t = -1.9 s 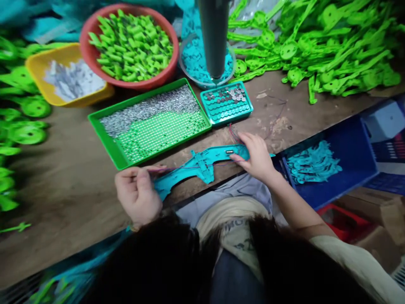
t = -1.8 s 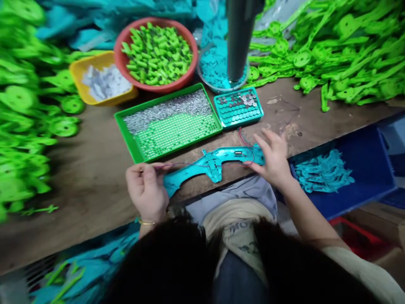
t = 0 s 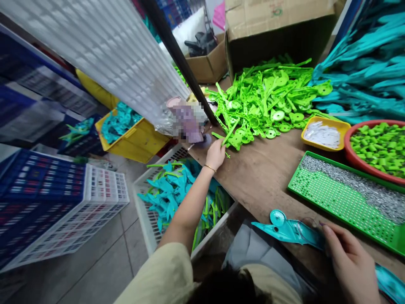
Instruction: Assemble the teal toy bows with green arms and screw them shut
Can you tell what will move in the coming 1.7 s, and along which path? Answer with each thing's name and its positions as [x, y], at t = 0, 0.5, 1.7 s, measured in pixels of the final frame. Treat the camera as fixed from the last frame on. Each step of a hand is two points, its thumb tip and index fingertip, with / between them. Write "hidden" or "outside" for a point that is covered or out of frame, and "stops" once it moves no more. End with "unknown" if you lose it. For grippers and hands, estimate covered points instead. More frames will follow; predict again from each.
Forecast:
green bow arm half: [228, 137] [234, 154] hidden
left hand: [224, 145]/[226, 139] [226, 167]/[222, 160] [221, 116]/[217, 108]
right hand: [323, 228]/[321, 225] [319, 228]/[314, 226] [315, 227]/[310, 223]

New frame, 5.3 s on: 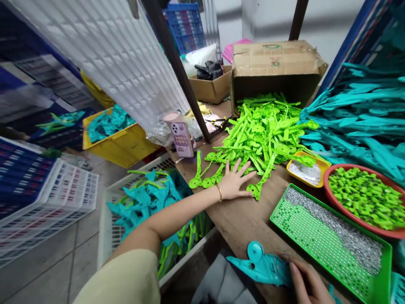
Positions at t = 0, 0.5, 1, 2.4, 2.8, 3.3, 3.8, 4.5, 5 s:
green bow arm half with open channel: hidden hidden [266, 222] [256, 238] [253, 231] [249, 224] [251, 223] [253, 223] [256, 228]
left hand: [251, 187]/[255, 166] [233, 150]/[233, 138] [259, 227]/[273, 228] [272, 282]/[276, 260] [250, 247]/[251, 242] [241, 217]/[243, 218] [247, 212]/[247, 215] [248, 213]/[249, 214] [253, 218]/[250, 221]

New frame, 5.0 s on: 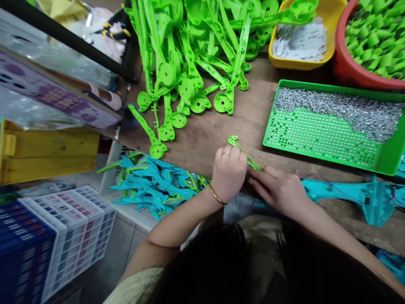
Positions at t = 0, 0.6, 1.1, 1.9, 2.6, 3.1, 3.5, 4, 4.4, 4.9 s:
green bow arm half with open channel: [251, 162] [250, 163] [251, 165] [255, 168] [260, 171] [260, 172] [259, 172] [257, 170] [259, 174] [258, 174]
left hand: [244, 155]/[242, 157] [246, 166]/[253, 161] [246, 166]/[254, 161] [249, 164]/[252, 162] [253, 160]/[250, 162] [253, 160]/[250, 161] [254, 161]/[250, 162] [251, 164]/[249, 164] [251, 163]/[249, 163] [260, 189]/[270, 186]
right hand: [252, 182]/[249, 172] [261, 181]/[255, 173] [260, 176]/[252, 171] [266, 175]/[266, 179] [267, 168]/[268, 173] [268, 170]/[270, 176] [266, 170]/[268, 173] [260, 175]/[263, 173] [274, 189]/[276, 187] [289, 188]/[288, 188]

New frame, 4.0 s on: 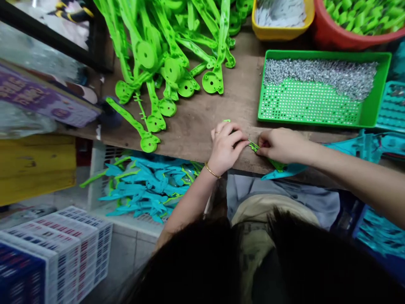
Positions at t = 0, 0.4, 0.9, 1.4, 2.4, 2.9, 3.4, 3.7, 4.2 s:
teal toy bow body: [365, 147] [365, 147] [365, 147] [365, 147] [371, 149] [374, 149] [373, 148] [368, 146] [374, 147]
green bow arm half with open channel: [254, 147] [257, 149] [257, 149] [258, 150] [264, 147] [265, 146] [263, 146] stops
left hand: [248, 141]/[245, 143] [247, 140]/[245, 141] [259, 163]/[268, 157] [258, 164]/[266, 159] [312, 173]/[302, 156] [309, 171]/[300, 157] [309, 175]/[300, 156] [306, 174]/[301, 156] [305, 174]/[302, 157]
right hand: [257, 151]/[260, 149] [273, 158]/[273, 159] [285, 156]/[284, 158] [295, 152]/[294, 154] [305, 158]/[298, 158] [314, 151]/[310, 153] [319, 150]/[315, 152] [327, 148]/[325, 152] [329, 145]/[331, 149]

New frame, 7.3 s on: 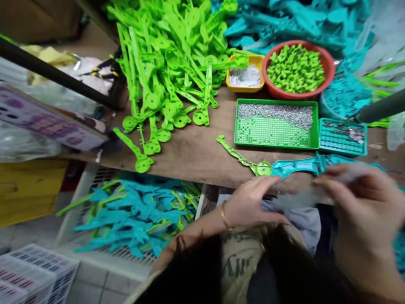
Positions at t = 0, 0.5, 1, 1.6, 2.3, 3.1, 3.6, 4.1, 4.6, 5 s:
green bow arm half with open channel: [242, 159] [242, 159] [237, 155] [243, 161] [244, 158] [239, 156] [237, 159] [240, 164] [241, 166] [233, 164]
translucent plastic blade insert: [320, 191] [240, 154] [232, 157] [239, 165] [240, 163] [235, 161] [237, 164] [239, 169] [238, 170] [236, 172]
green bow arm cover half: [134, 149] [134, 149] [134, 149] [134, 149] [133, 148] [242, 150] [240, 155] [242, 162] [242, 164] [230, 161]
left hand: [283, 213]/[277, 182] [224, 151]/[229, 152] [212, 141]/[220, 137] [222, 142]/[218, 140] [152, 160]/[136, 158] [219, 145]/[215, 137] [222, 142]/[216, 138] [219, 147]/[219, 139] [227, 146]/[219, 144] [238, 159]/[223, 153]
right hand: [317, 177]/[321, 169] [253, 179]/[248, 158] [240, 172]/[238, 163] [254, 173]/[258, 161] [255, 175]/[257, 159] [258, 175]/[254, 158] [257, 178]/[253, 162] [258, 180]/[255, 167] [257, 183]/[254, 170] [239, 171]/[249, 173]

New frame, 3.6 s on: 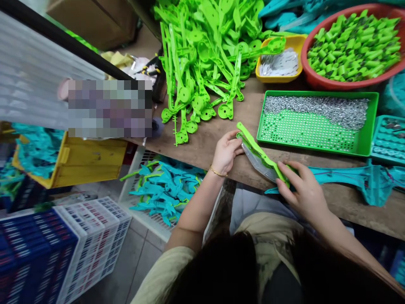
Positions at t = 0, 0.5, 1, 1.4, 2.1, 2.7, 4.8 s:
green bow arm half with open channel: [258, 156] [260, 163] [261, 164] [252, 161] [247, 159] [250, 164] hidden
translucent plastic blade insert: [257, 162] [258, 167] [257, 168] [255, 170] [255, 172] [255, 174] hidden
green bow arm cover half: [261, 153] [263, 160] [263, 162] [251, 157] [246, 157] [250, 161] hidden
left hand: [244, 137]/[238, 132] [240, 142]/[241, 134] [249, 142]/[241, 138] [259, 157]/[244, 149] [240, 148]/[233, 146] [258, 170]/[254, 160] unknown
right hand: [278, 179]/[276, 162] [279, 182]/[277, 168] [277, 185]/[276, 171] [259, 169]/[270, 172] [242, 162]/[247, 163] [261, 178]/[266, 177] unknown

